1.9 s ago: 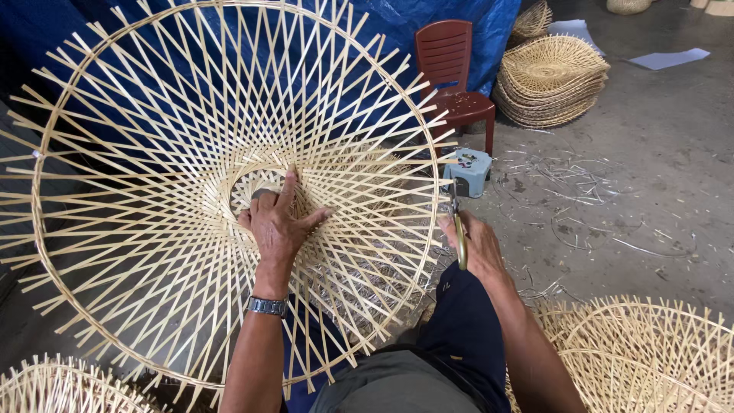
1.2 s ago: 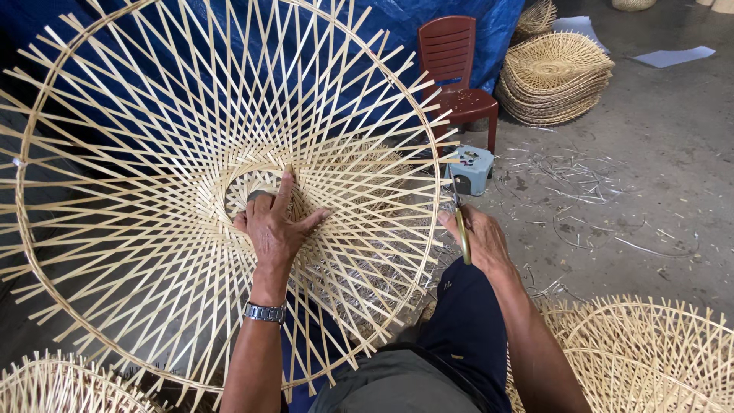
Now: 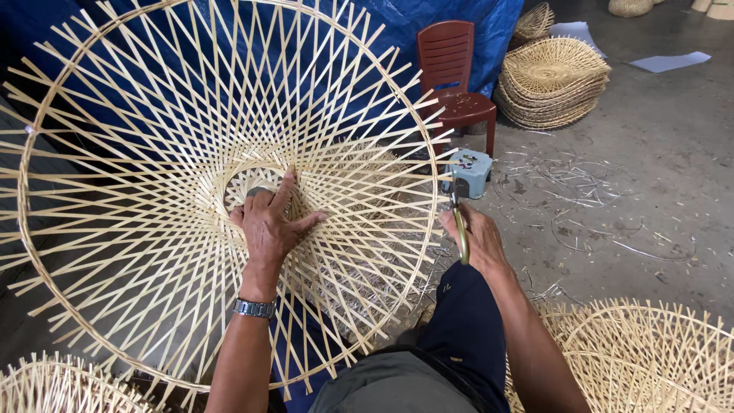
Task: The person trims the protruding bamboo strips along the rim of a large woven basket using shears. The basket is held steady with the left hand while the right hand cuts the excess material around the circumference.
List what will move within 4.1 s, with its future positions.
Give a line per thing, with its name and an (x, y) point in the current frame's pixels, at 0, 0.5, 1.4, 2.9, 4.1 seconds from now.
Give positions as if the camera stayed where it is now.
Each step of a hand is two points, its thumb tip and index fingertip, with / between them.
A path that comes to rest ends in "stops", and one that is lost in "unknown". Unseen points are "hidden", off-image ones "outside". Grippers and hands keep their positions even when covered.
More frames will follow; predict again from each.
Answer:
brass-handled shears: (456, 213) (455, 211) (457, 210) (454, 207) (448, 229)
left hand: (328, 219)/(293, 174) (327, 222)/(294, 178) (323, 227)/(291, 178) (319, 227)/(293, 179) (312, 237)/(289, 183)
right hand: (445, 214)/(452, 225) (441, 210)/(449, 227) (443, 212)/(454, 224) (443, 213)/(451, 224) (424, 236)/(425, 241)

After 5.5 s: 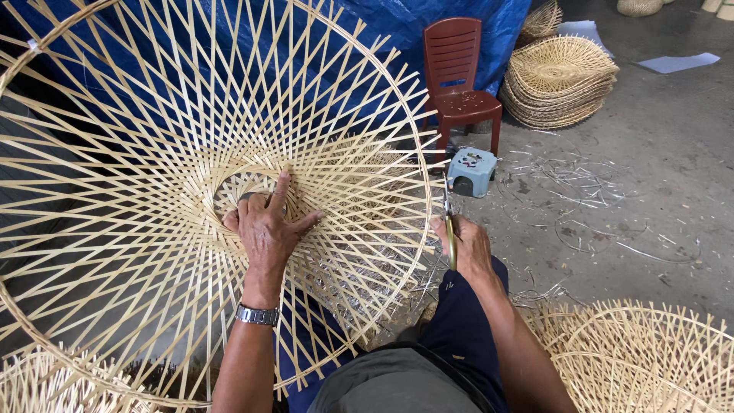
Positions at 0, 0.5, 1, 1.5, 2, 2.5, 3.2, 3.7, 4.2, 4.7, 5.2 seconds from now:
large woven bamboo basket: (232, 193) (219, 194) (224, 195) (225, 196) (223, 196) (220, 197) (220, 199) (216, 197) (221, 199) stops
left hand: (323, 218)/(287, 173) (310, 218)/(275, 170) (317, 225)/(284, 177) (316, 224)/(283, 177) (313, 223)/(281, 175) (312, 221)/(278, 175) (314, 222)/(278, 177) (307, 224)/(275, 177) (312, 230)/(282, 182) stops
right hand: (434, 221)/(439, 235) (449, 232)/(447, 244) (432, 220)/(443, 235) (433, 222)/(444, 240) (442, 227)/(446, 240) (428, 230)/(435, 240) (426, 227)/(433, 240) (440, 230)/(443, 243) (430, 222)/(441, 231) (430, 216)/(439, 234) (433, 227)/(442, 241)

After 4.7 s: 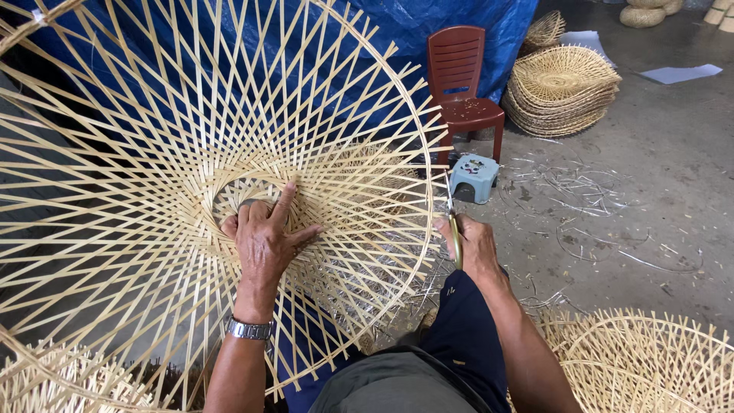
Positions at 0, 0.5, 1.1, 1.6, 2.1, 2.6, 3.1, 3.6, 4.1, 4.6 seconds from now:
brass-handled shears: (452, 219) (454, 230) (451, 221) (450, 224) (452, 223) (451, 220) (462, 226) (462, 206) (459, 200) (450, 213)
left hand: (321, 233)/(292, 185) (317, 232)/(291, 186) (317, 235)/(291, 189) (318, 239)/(290, 192) (319, 240)/(292, 196) (322, 242)/(295, 197) (316, 237)/(289, 192) (320, 218)/(293, 169) (320, 225)/(297, 175) (317, 233)/(296, 185)
right hand: (437, 221)/(446, 238) (440, 232)/(448, 246) (436, 225)/(449, 244) (439, 228)/(447, 242) (437, 226)/(451, 241) (437, 222)/(447, 241) (448, 228)/(459, 240) (449, 207)/(459, 216) (448, 202)/(459, 219) (435, 213)/(444, 233)

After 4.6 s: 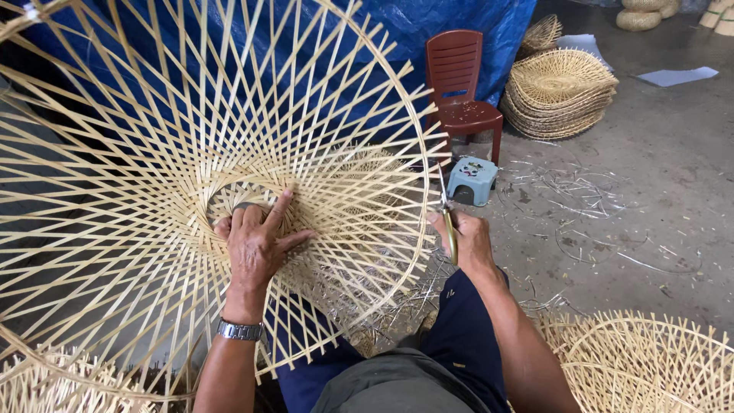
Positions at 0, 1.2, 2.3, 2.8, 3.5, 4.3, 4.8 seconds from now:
brass-handled shears: (446, 213) (457, 236) (446, 226) (446, 211) (444, 218) (447, 210) (447, 211)
left hand: (312, 234)/(291, 186) (311, 214)/(266, 173) (309, 215)/(255, 177) (316, 224)/(269, 185) (312, 228)/(267, 187) (312, 235)/(272, 194) (312, 236)/(271, 194)
right hand: (431, 214)/(440, 233) (445, 239)/(441, 249) (439, 230)/(437, 242) (433, 211)/(438, 227) (432, 222)/(437, 237) (434, 211)/(439, 225) (435, 212)/(440, 225)

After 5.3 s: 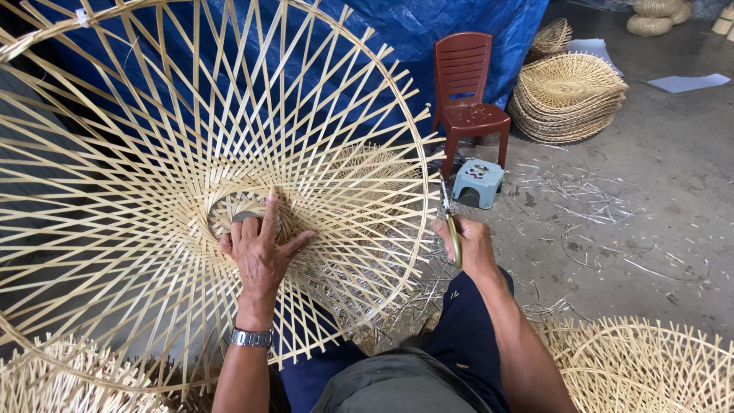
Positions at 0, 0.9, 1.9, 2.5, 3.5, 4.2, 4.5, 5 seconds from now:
large woven bamboo basket: (226, 208) (227, 211) (229, 216) (230, 220) (238, 219) (236, 219) (237, 217) (233, 208)
brass-handled shears: (450, 219) (454, 213) (454, 214) (456, 231) (463, 231) stops
left hand: (314, 238)/(273, 195) (313, 244)/(277, 201) (310, 252)/(281, 207) (308, 255)/(281, 211) (323, 245)/(273, 209) (323, 247)/(274, 210) (323, 246)/(274, 209) (315, 246)/(272, 202)
right hand: (436, 223)/(445, 241) (439, 215)/(447, 232) (441, 217)/(450, 233) (436, 235)/(437, 245) (449, 232)/(455, 245) (447, 229)/(452, 242) (448, 231)/(455, 248) (453, 229)/(455, 239)

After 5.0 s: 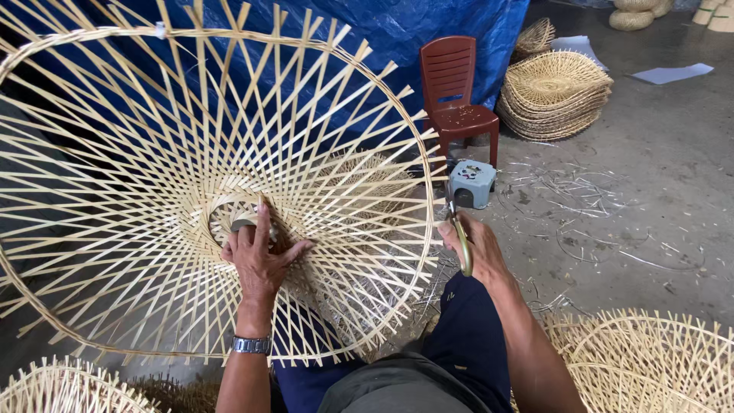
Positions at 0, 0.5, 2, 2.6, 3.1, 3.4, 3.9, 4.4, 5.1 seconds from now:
large woven bamboo basket: (227, 216) (229, 216) (232, 220) (220, 203) (211, 186) (218, 190) (224, 198) stops
brass-handled shears: (456, 224) (453, 221) (450, 218) (448, 236) (460, 237) (456, 222) (448, 214) (448, 214) (452, 218)
left hand: (311, 250)/(266, 208) (312, 252)/(267, 207) (310, 262)/(273, 210) (304, 243)/(261, 194) (296, 198)/(235, 167) (299, 214)/(254, 170) (305, 221)/(264, 176) (306, 223)/(265, 178) (304, 228)/(265, 183)
right hand: (446, 226)/(450, 236) (440, 222)/(448, 237) (437, 220)/(449, 237) (426, 242)/(429, 259) (448, 239)/(450, 244) (441, 222)/(450, 231) (434, 215)/(443, 228) (435, 214)/(440, 229) (446, 223)/(448, 234)

